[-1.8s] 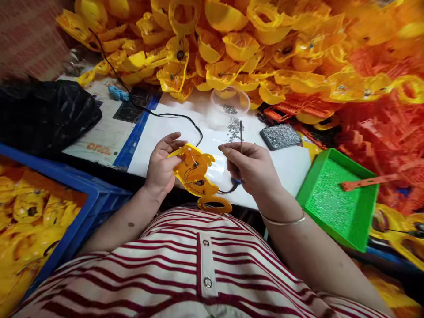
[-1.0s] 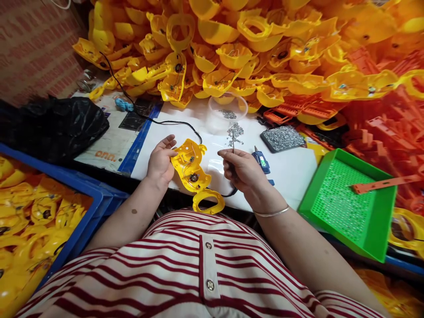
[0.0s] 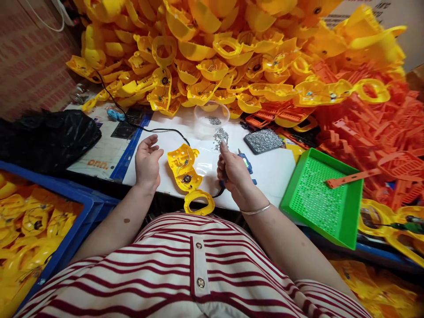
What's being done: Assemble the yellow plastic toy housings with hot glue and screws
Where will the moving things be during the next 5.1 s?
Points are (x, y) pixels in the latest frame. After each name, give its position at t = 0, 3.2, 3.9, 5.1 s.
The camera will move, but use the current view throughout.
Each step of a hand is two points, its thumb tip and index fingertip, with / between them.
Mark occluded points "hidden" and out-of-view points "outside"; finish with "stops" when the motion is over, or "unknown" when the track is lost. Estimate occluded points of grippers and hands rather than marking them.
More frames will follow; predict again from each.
yellow bear-shaped toy housing: (186, 175) (195, 167) (202, 178) (193, 176)
blue hot glue gun: (245, 163) hidden (235, 163) (248, 163)
left hand: (163, 151)/(155, 138) (187, 142)/(181, 133) (189, 156)/(192, 152) (202, 152)/(202, 154)

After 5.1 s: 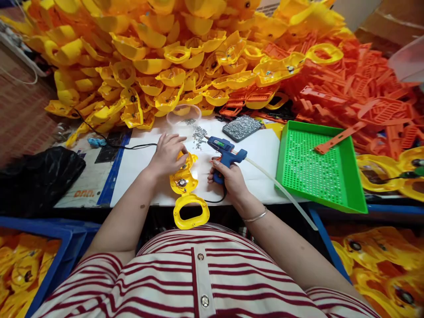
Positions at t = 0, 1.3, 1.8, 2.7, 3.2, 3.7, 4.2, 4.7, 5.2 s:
blue hot glue gun: (225, 152) (227, 156) (225, 155) (224, 154) (226, 155) (229, 156) (227, 163) (226, 157) (226, 157)
left hand: (185, 155)/(186, 157) (187, 155)/(186, 151) (185, 155)/(185, 149) (184, 156)/(177, 140) (184, 153)/(174, 139) (180, 153)/(171, 139) (181, 154)/(167, 134) (186, 154)/(174, 137) (187, 153)/(177, 140)
right hand: (211, 159)/(213, 162) (212, 161)/(215, 164) (210, 162)/(213, 166) (210, 162)/(214, 166) (209, 161)/(215, 165) (211, 159)/(217, 164) (217, 177)/(220, 172) (190, 155)/(194, 161) (188, 158)/(192, 161)

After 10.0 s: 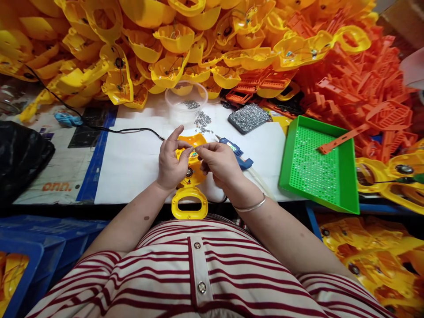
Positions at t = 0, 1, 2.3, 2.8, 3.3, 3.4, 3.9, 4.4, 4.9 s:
yellow bear-shaped toy housing: (191, 173) (190, 173) hidden (198, 166) (191, 169) (194, 171) (194, 174) (190, 172) (193, 176)

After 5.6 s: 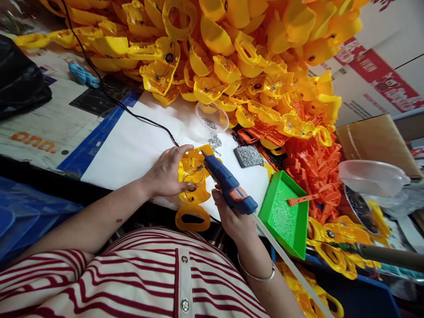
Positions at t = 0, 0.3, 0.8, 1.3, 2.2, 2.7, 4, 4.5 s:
blue hot glue gun: (227, 182) (226, 182) (225, 180) (224, 180) (223, 180) (223, 180) (221, 179) (229, 173)

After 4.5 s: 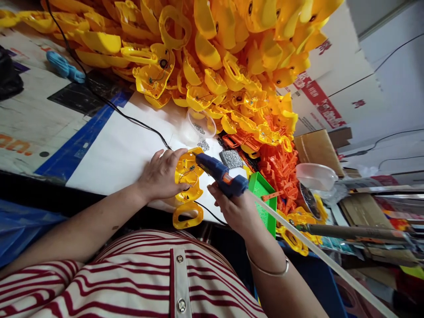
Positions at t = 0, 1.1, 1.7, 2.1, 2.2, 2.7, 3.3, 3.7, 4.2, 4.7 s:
yellow bear-shaped toy housing: (188, 185) (179, 177) (177, 186) (177, 189) (177, 189) (177, 191) (176, 188) (176, 188) (179, 189) (183, 188)
blue hot glue gun: (220, 175) (222, 182) (214, 196) stops
left hand: (184, 182)/(186, 151) (173, 178)/(175, 142) (175, 184)/(176, 149) (171, 188)/(177, 151) (171, 188)/(179, 152) (188, 169)/(190, 170) (176, 163)/(174, 150) (172, 161)/(172, 151) (173, 158)/(181, 151) (179, 155)/(187, 148)
right hand: (208, 184)/(213, 193) (214, 181)/(212, 190) (181, 193)/(173, 191) (197, 175)/(202, 176) (202, 171)/(206, 173) (196, 163)/(197, 169) (191, 162)/(190, 161) (184, 158)/(186, 157) (190, 155)/(190, 155) (197, 154)/(197, 153)

